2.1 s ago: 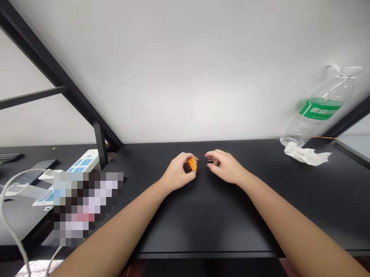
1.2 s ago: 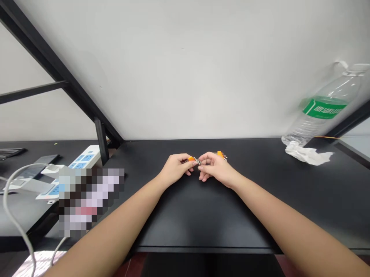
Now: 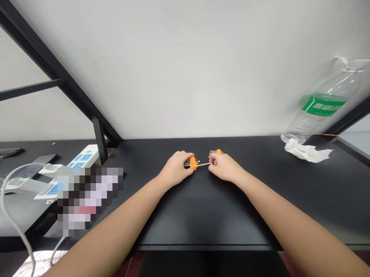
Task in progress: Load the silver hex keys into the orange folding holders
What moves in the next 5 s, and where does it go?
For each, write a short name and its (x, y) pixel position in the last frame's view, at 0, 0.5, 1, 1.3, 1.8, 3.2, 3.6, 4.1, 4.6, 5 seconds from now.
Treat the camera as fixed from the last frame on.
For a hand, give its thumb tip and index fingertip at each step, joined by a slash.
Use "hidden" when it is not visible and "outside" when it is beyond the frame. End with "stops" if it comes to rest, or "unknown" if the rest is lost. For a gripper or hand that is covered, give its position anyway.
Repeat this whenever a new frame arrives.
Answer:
large silver hex key: (205, 165) hidden hidden hidden (198, 173) stops
silver hex key: hidden hidden hidden (200, 165) (208, 166) (202, 170) stops
left hand: (193, 168)/(195, 156) (196, 168)/(197, 158) (196, 168)/(197, 158) (197, 168)/(197, 158) (195, 167)/(195, 156) (196, 168)/(197, 156) (199, 170)/(200, 161) (195, 169)/(197, 158) (198, 170)/(198, 158) (201, 170)/(200, 164)
right hand: (213, 167)/(212, 166) (201, 161)/(203, 163) (202, 168)/(202, 164) (206, 166)/(205, 161) (213, 166)/(216, 168) (213, 170)/(215, 171) (202, 165)/(202, 163) (213, 164)/(211, 163) (208, 169)/(209, 169) (200, 165)/(199, 162)

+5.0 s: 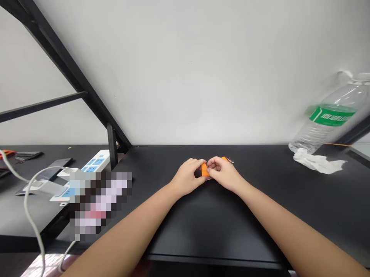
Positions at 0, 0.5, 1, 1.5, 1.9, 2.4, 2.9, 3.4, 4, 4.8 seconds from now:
thin silver hex key: hidden hidden (211, 167) (213, 170) (215, 171) (220, 166) (218, 169) (217, 172) hidden hidden
left hand: (209, 176)/(208, 170) (209, 176)/(209, 171) (206, 177)/(208, 166) (204, 173)/(204, 161) (205, 173)/(204, 161) (205, 173)/(204, 161) (205, 173)/(204, 161) (204, 172)/(203, 159) (205, 173)/(205, 160) (208, 175)/(211, 166)
right hand: (209, 171)/(208, 168) (212, 172)/(209, 169) (220, 170)/(215, 169) (224, 172)/(222, 175) (226, 170)/(223, 173) (229, 171)/(223, 170) (227, 169)/(222, 172) (227, 175)/(221, 178) (216, 178)/(214, 176) (211, 169)/(211, 166)

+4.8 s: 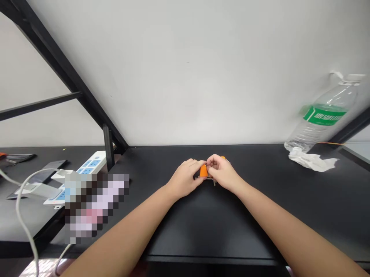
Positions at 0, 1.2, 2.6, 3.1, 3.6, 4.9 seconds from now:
right hand: (209, 170)/(208, 167) (217, 175)/(220, 175) (212, 171)/(212, 173) (226, 173)/(228, 173) (224, 171)/(224, 170) (221, 175)/(219, 179)

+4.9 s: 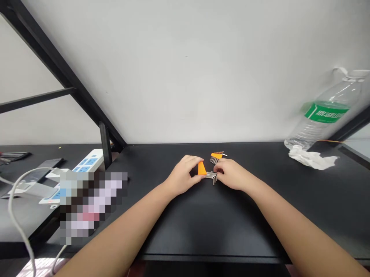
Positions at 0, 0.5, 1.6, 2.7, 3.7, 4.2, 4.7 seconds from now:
orange hex key holder: (201, 168) (201, 168) (195, 158) (200, 173) (195, 164) (198, 165) (201, 172)
silver hex key: (210, 175) (210, 175) (207, 162) hidden hidden hidden hidden
silver hex key: hidden hidden (208, 174) hidden (210, 166) (208, 165) hidden
left hand: (203, 176)/(205, 162) (203, 174)/(205, 161) (200, 166)/(196, 151) (202, 178)/(206, 168) (198, 169)/(199, 156) (201, 172)/(201, 159) (203, 177)/(206, 164)
right hand: (219, 173)/(217, 178) (220, 171)/(218, 175) (220, 160)/(215, 164) (210, 173)/(206, 173) (220, 166)/(219, 171) (218, 164)/(213, 169) (214, 173)/(209, 173)

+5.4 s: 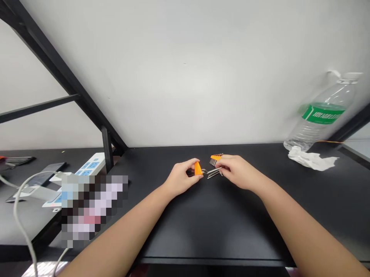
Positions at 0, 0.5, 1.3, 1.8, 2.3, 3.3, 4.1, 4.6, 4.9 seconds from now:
orange hex key holder: (198, 169) (199, 170) (199, 174) (202, 174) (199, 174) (199, 171) (201, 172) (203, 177) (201, 175)
left hand: (201, 175)/(201, 163) (202, 177)/(203, 164) (203, 180)/(204, 166) (205, 183)/(207, 170) (205, 181)/(205, 166) (203, 178)/(203, 163) (204, 180)/(206, 166) (206, 183)/(209, 174) (206, 183)/(207, 168)
right hand: (223, 167)/(220, 173) (218, 166)/(212, 172) (218, 167)/(211, 173) (211, 175)/(206, 178) (204, 172)/(206, 172) (219, 174)/(217, 178) (214, 169)/(213, 175) (212, 174)/(210, 180) (219, 170)/(214, 172)

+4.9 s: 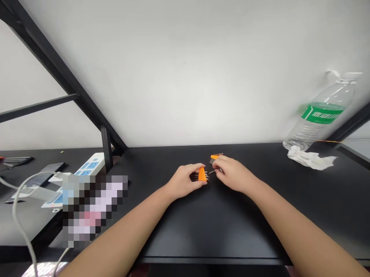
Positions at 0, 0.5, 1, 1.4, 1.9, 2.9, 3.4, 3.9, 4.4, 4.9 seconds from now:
right hand: (219, 170)/(215, 171) (224, 177)/(224, 179) (217, 172)/(219, 176) (217, 169)/(217, 176) (213, 175)/(210, 182) (206, 170)/(207, 176) (219, 169)/(216, 172) (223, 177)/(222, 180) (218, 168)/(217, 173) (216, 168)/(216, 174)

